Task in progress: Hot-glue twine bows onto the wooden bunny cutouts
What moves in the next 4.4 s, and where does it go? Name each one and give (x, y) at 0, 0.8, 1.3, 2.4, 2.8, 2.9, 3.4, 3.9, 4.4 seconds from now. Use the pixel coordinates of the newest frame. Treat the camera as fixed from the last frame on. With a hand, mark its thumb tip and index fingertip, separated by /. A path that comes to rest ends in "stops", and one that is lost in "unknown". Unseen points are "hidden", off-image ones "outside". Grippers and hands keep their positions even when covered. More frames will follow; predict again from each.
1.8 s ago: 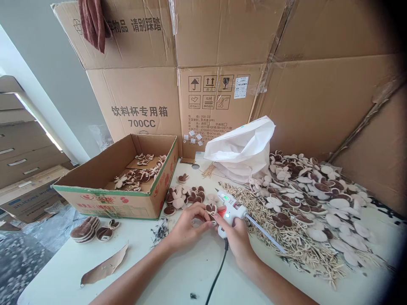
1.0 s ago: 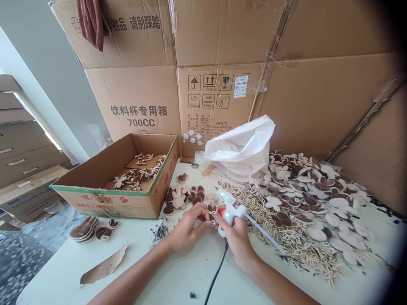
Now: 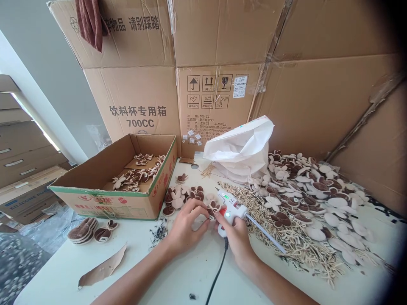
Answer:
left hand: (207, 220)/(209, 218) (206, 219)/(208, 218) (205, 220)/(207, 222) (202, 223)/(203, 227) (205, 222)/(206, 228) (206, 223)/(207, 228) (207, 221)/(207, 224) (204, 222)/(207, 225) (203, 224)/(205, 227)
right hand: (216, 211)/(218, 210) (213, 214)/(216, 210) (212, 214)/(216, 211) (211, 215)/(215, 210) (211, 215)/(213, 210) (211, 215)/(213, 209) (211, 215)/(214, 210) (211, 218)/(215, 211) (211, 220)/(214, 211)

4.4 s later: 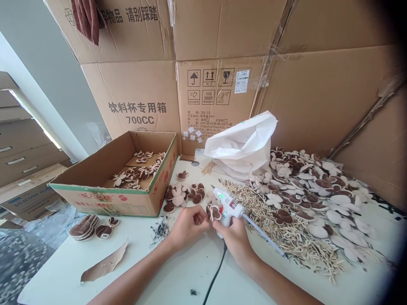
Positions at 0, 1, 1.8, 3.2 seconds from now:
left hand: (204, 221)/(205, 224) (206, 218)/(208, 221) (205, 216)/(209, 216) (207, 214)/(212, 213)

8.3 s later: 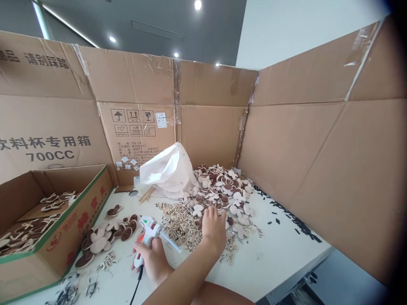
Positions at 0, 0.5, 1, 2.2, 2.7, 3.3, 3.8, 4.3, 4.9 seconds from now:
left hand: (222, 233)/(223, 214) (218, 240)/(225, 221) (115, 225)/(125, 220) (119, 228)/(122, 226) stops
right hand: (134, 242)/(139, 240) (139, 235)/(141, 240) (141, 230)/(136, 248) (146, 229)/(141, 234) (137, 234)/(136, 248) (132, 237)/(136, 256) (133, 238)/(136, 257) (132, 238)/(137, 256) (134, 238)/(138, 254)

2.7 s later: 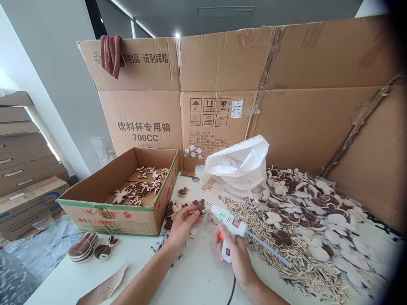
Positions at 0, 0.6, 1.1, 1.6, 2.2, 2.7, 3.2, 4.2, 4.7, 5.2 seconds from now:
white hot glue gun: (231, 225) (227, 227) (227, 227) (227, 228) (226, 226) (227, 227) (228, 232) (232, 246) (235, 255) (234, 241)
brown bunny cutout: (198, 208) (199, 208) (199, 208) (199, 208) (199, 208) (200, 208) (199, 211) (212, 235) hidden hidden
left hand: (200, 209)/(198, 208) (201, 211)/(198, 207) (201, 211)/(199, 207) (201, 211)/(198, 207) (200, 211)/(198, 208) (200, 211)/(198, 208) (202, 214)/(201, 212) (211, 233)/(210, 235) (224, 217)/(226, 217) (231, 211)/(237, 211)
right hand: (221, 224)/(217, 236) (217, 225)/(218, 244) (217, 225)/(219, 245) (217, 226)/(220, 245) (217, 226)/(219, 242) (217, 226)/(219, 244) (219, 234)/(213, 238) unknown

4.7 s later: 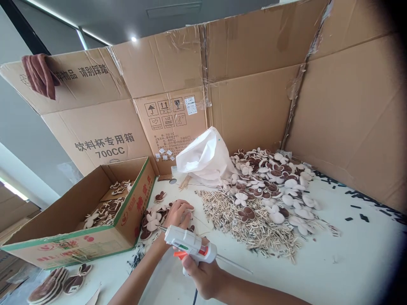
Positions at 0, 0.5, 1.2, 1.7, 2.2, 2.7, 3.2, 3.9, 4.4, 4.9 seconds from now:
white hot glue gun: (190, 245) (193, 231) (204, 214) (200, 214) (196, 218) (194, 220) (196, 219) stops
small twine bow: hidden hidden (176, 207) (163, 236) (171, 241) (173, 242) (173, 239) (171, 240) (168, 244) (168, 235)
left hand: (191, 211)/(195, 210) (202, 203)/(208, 202) (176, 206)/(178, 206) (158, 233)/(162, 235) (164, 239)/(168, 242) (166, 238)/(170, 240) (167, 236)/(169, 238) (168, 238)/(170, 235) (166, 239)/(169, 240) (167, 231)/(168, 233)
right hand: (185, 255)/(179, 259) (188, 242)/(181, 243) (199, 212)/(192, 229) (189, 215)/(190, 227) (177, 231)/(185, 229) (174, 236)/(183, 231) (177, 231)/(185, 229) (179, 230)/(186, 226) stops

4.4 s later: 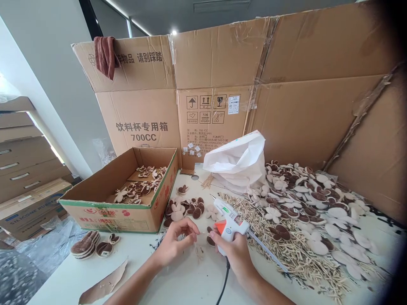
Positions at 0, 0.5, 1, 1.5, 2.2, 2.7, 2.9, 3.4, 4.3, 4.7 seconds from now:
small twine bow: (197, 240) (197, 230) (190, 232) (205, 237) (211, 231) (213, 232) stops
left hand: (196, 234)/(198, 235) (197, 226)/(196, 228) (191, 223)/(187, 227) (203, 235)/(203, 239) (210, 223)/(209, 226) (210, 229)/(211, 232) (209, 230)/(210, 233) (208, 232)/(210, 234) (211, 242)/(218, 238) (212, 241)/(214, 240)
right hand: (211, 228)/(216, 226) (211, 229)/(215, 227) (211, 228)/(214, 228) (210, 229)/(213, 230) (226, 218)/(225, 228) (224, 217)/(225, 226) stops

